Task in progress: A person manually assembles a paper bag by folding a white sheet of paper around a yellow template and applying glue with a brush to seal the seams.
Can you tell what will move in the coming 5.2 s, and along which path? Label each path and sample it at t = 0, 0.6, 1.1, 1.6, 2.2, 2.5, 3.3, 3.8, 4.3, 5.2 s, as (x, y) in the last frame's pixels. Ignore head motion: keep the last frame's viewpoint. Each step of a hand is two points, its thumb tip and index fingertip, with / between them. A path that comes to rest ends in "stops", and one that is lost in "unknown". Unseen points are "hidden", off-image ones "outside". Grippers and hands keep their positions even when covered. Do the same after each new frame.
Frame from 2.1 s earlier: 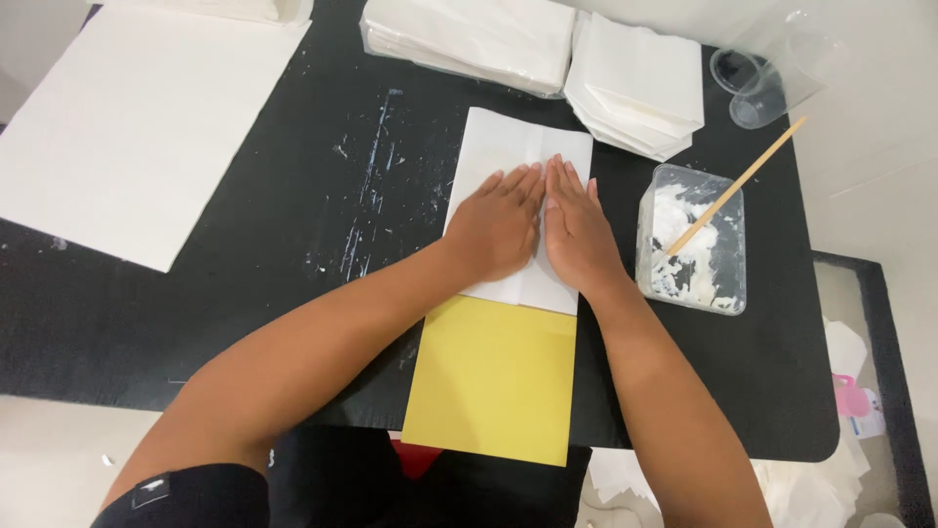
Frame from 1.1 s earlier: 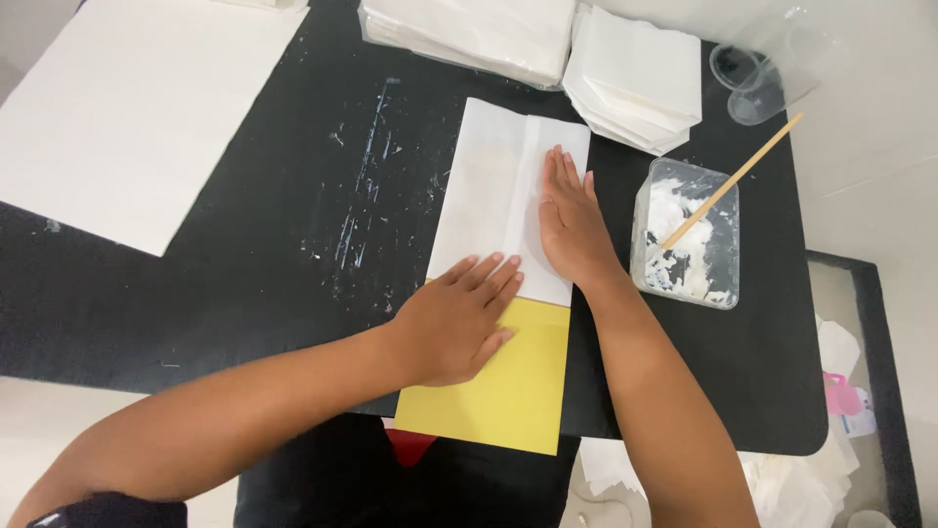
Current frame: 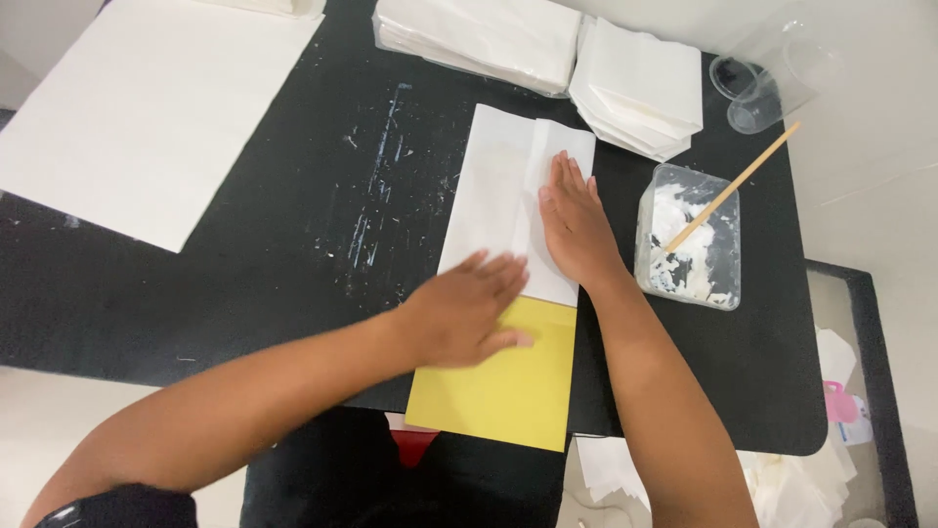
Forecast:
white folded paper bag: (520, 202) (519, 202) (508, 187) (434, 125) (405, 130) (405, 127) (464, 90) (481, 80) (502, 76) (515, 150)
yellow template board: (492, 368) (498, 362) (494, 369) (495, 322) (503, 327) (501, 324) (493, 302) (494, 293) (495, 284) (480, 334)
left hand: (528, 341)/(524, 281) (481, 204)/(461, 159) (464, 175)/(441, 147) (372, 89)/(379, 95) (299, 56)/(323, 58) (299, 53)/(325, 49) (431, 138)/(421, 133) (450, 157)/(436, 143) (460, 178)/(450, 157) (447, 201)/(449, 191)
right hand: (545, 188)/(555, 161) (554, 195)/(588, 163) (578, 179)/(613, 137) (495, 236)/(503, 234) (496, 252)/(493, 210) (495, 249)/(501, 203) (517, 222)/(554, 167) (518, 212)/(569, 154) (531, 205)/(596, 152) (567, 185)/(575, 170)

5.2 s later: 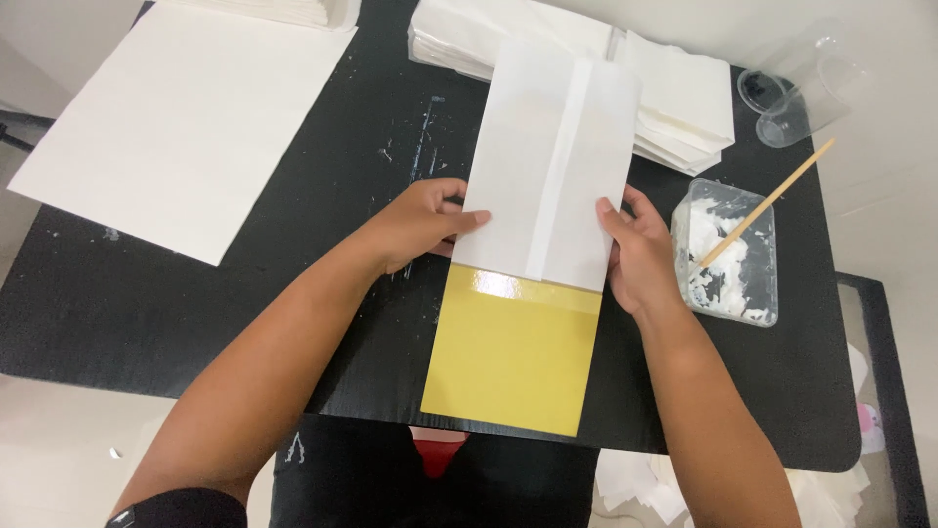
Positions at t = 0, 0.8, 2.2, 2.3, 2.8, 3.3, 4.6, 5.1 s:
white folded paper bag: (551, 166) (507, 96) (521, 215) (519, 214) (520, 215) stops
yellow template board: (513, 349) (531, 284) (504, 379) stops
left hand: (489, 218)/(487, 207) (494, 179)/(484, 172) (485, 181)/(479, 157) (484, 182)/(476, 158) (487, 176)/(480, 159) (489, 180)/(491, 152) (518, 203)/(527, 179) (507, 173)/(537, 164)
right hand: (604, 201)/(609, 185) (565, 232)/(593, 185) (565, 202)/(577, 181) (564, 196)/(579, 175) (562, 191)/(576, 178) (560, 189)/(572, 167) (560, 203)/(555, 180) (569, 204)/(562, 180)

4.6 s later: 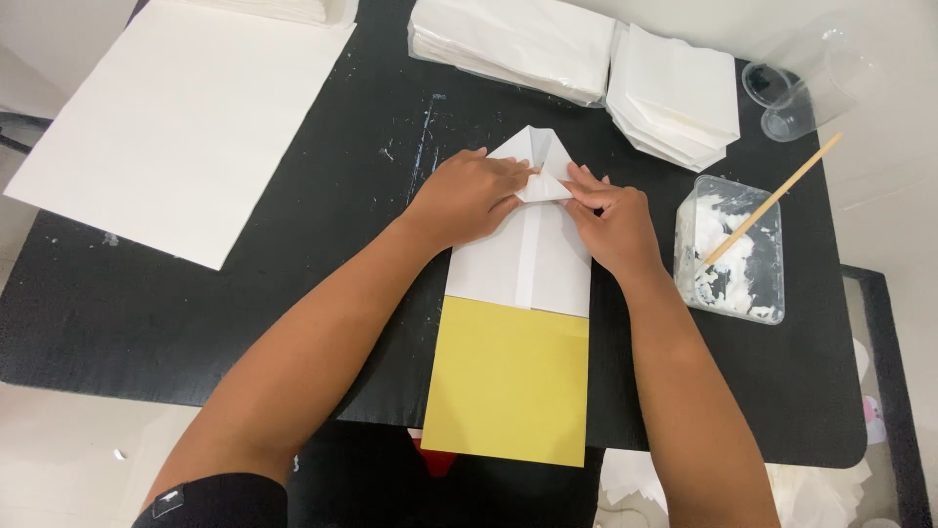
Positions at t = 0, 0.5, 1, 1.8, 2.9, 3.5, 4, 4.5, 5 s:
left hand: (521, 201)/(531, 177) (511, 171)/(541, 163) (529, 196)/(525, 186) (542, 193)/(537, 176) (530, 240)/(540, 200) (510, 245)/(522, 228) (543, 193)/(548, 139) (549, 227)/(565, 147) (542, 235)/(564, 144)
right hand: (564, 201)/(559, 178) (573, 202)/(566, 178) (567, 203)/(564, 179) (573, 197)/(561, 175) (572, 198)/(563, 161) (520, 201)/(548, 160) (512, 220)/(552, 157) (548, 185)/(565, 150) (527, 213)/(561, 156)

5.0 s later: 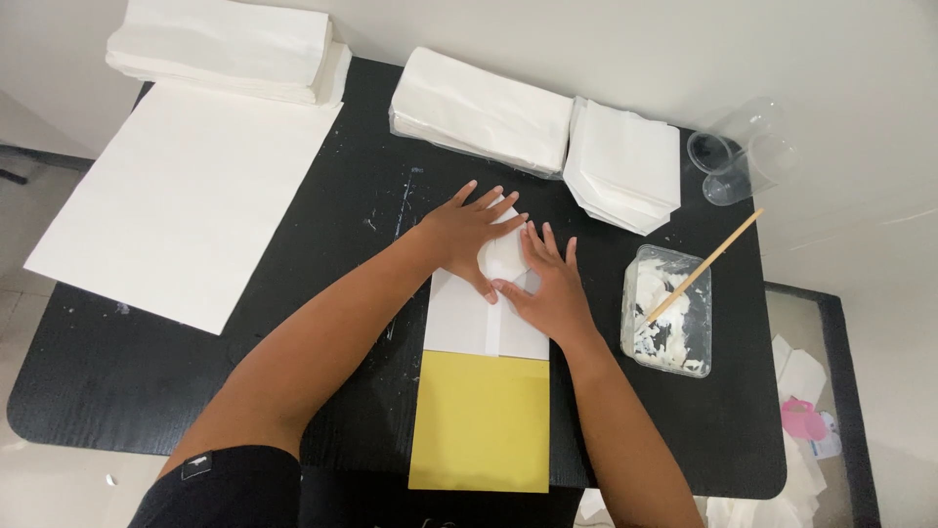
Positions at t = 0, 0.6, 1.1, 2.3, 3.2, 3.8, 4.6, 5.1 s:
left hand: (503, 305)/(525, 219) (502, 308)/(526, 217) (505, 311)/(528, 216) (489, 324)/(503, 283) (472, 281)/(487, 268) (478, 276)/(483, 269) (480, 267)/(484, 256) (482, 276)/(489, 261)
right hand: (491, 282)/(521, 231) (512, 264)/(550, 219) (503, 270)/(539, 224) (492, 296)/(528, 230) (493, 296)/(486, 287) (496, 269)/(492, 266) (498, 250)/(496, 241) (493, 275)/(488, 272)

